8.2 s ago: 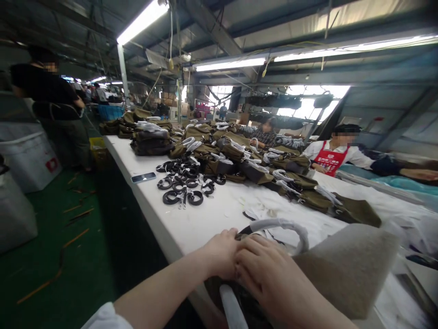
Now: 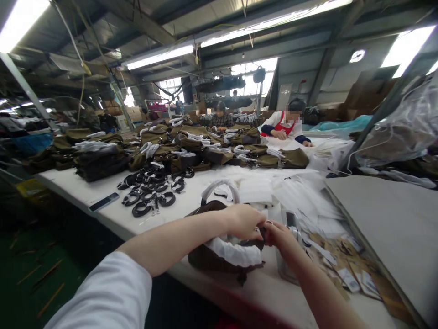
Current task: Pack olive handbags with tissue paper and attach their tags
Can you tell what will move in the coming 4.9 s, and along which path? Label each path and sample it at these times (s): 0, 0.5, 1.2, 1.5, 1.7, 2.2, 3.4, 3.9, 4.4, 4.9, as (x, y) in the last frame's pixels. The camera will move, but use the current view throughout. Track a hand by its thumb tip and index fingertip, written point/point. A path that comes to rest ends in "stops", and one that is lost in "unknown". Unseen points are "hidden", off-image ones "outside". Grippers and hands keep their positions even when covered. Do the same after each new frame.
olive handbag with wrapped handles and leopard charm: (224, 249) (224, 253) (220, 245) (221, 245) (223, 244) (232, 248) (228, 233) (228, 229) (251, 249) (238, 253)
left hand: (257, 242)/(254, 230) (249, 236)/(246, 233) (194, 230)/(191, 215) (201, 219)/(201, 214) (201, 219)/(201, 217) (211, 224)/(210, 215) (272, 252)/(264, 250) (268, 241)/(261, 248) (218, 208)/(211, 220) (278, 267)/(261, 255)
right hand: (261, 223)/(264, 231) (266, 226)/(267, 234) (203, 231)/(198, 218) unknown

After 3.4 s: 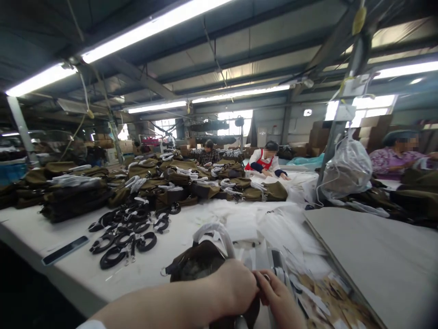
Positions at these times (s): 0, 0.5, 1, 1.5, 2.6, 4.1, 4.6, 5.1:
olive handbag with wrapped handles and leopard charm: (209, 279) (208, 272) (233, 297) (219, 304) (234, 294) (225, 302) (221, 297) (207, 283)
left hand: (253, 298)/(246, 298) (248, 285)/(241, 295) (198, 248)/(191, 263) (257, 316)/(242, 303) (185, 250)/(179, 259) unknown

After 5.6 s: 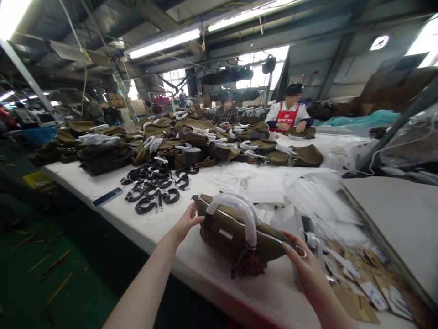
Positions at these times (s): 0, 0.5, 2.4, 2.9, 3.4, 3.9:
olive handbag with wrapped handles and leopard charm: (236, 238) (247, 248) (249, 297) (251, 318) stops
left hand: (205, 217)/(201, 201) (221, 238)/(213, 219) (203, 258)/(202, 255) (180, 312)/(172, 292) outside/(278, 317) (247, 316)/(238, 297)
right hand: (281, 243)/(281, 233) (276, 257)/(274, 239) (296, 261)/(289, 253) unknown

